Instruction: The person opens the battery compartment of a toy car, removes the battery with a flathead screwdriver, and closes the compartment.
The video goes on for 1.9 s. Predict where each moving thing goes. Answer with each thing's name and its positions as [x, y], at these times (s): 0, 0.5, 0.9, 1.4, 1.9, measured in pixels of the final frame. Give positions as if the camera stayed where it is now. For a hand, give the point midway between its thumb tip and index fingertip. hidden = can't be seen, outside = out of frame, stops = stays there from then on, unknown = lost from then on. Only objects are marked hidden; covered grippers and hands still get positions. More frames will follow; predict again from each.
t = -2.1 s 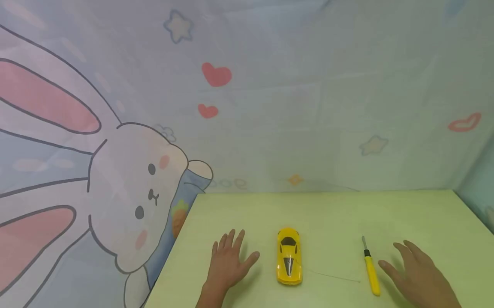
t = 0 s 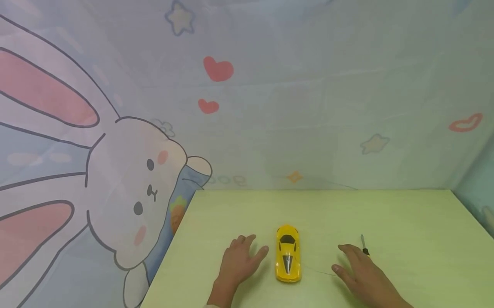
left hand: [258, 236] [263, 239] [267, 240] [271, 241] [273, 240]
right hand: [328, 249] [321, 254] [314, 256] [312, 258] [307, 259]

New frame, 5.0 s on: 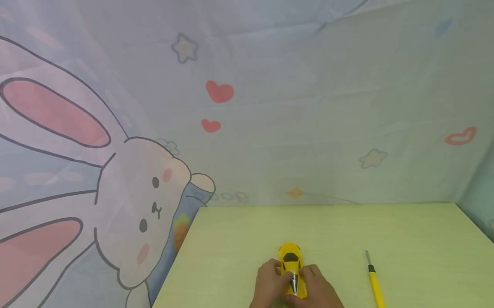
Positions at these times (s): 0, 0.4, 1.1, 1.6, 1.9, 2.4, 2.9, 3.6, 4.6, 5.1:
yellow toy car: [292, 269] [292, 270] [295, 275] [296, 277] [298, 279] [299, 281] [300, 280] stops
right hand: [287, 277] [288, 277] [294, 277] [297, 279] [299, 279] [300, 278] [304, 281] [308, 274] stops

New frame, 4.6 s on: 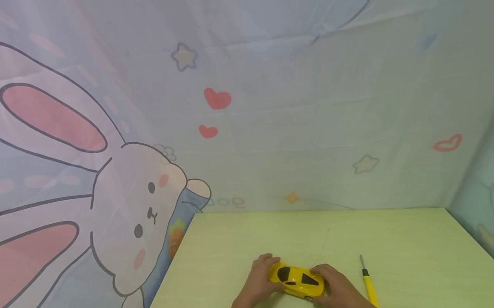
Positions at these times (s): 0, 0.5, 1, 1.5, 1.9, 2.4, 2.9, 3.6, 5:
yellow toy car: [296, 281] [298, 282] [298, 280] [296, 275] [295, 273] [295, 272] [296, 270] [295, 270] [293, 278]
left hand: [279, 265] [281, 271] [280, 270] [277, 265] [274, 268] [273, 267] [273, 263] [271, 259] [267, 258]
right hand: [304, 278] [305, 278] [305, 272] [307, 266] [307, 265] [306, 263] [307, 265] [307, 260] [306, 261]

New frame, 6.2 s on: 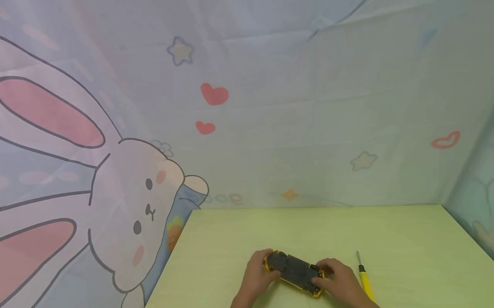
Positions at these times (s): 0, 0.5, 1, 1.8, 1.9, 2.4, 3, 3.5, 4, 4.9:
left hand: [273, 255] [274, 250] [276, 245] [287, 254] [287, 256] [287, 259] [290, 260] [292, 262] stops
right hand: [308, 265] [305, 262] [304, 264] [302, 267] [303, 268] [302, 269] [298, 263] [298, 262] [298, 263] [300, 255]

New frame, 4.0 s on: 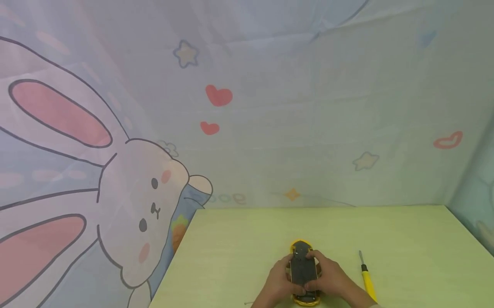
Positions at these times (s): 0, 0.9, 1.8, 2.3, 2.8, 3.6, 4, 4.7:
black battery cover: [303, 271] [304, 270] [307, 265] [322, 260] [331, 260] [338, 264] stops
right hand: [300, 264] [303, 255] [309, 248] [324, 248] [331, 248] [338, 251] stops

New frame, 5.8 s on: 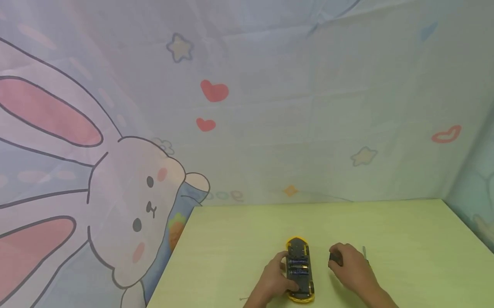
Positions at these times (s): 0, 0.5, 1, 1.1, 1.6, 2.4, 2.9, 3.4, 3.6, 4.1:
yellow-handled screwdriver: [365, 255] [365, 255] [365, 255] [365, 255] [369, 281] [361, 263] [336, 269] [329, 268] stops
black battery cover: [336, 258] [338, 267] [338, 267] [338, 267] [338, 267] [338, 267] [338, 267] hidden hidden hidden
right hand: [323, 251] [343, 253] [354, 259] [356, 261] [361, 273] [349, 255] [328, 262] stops

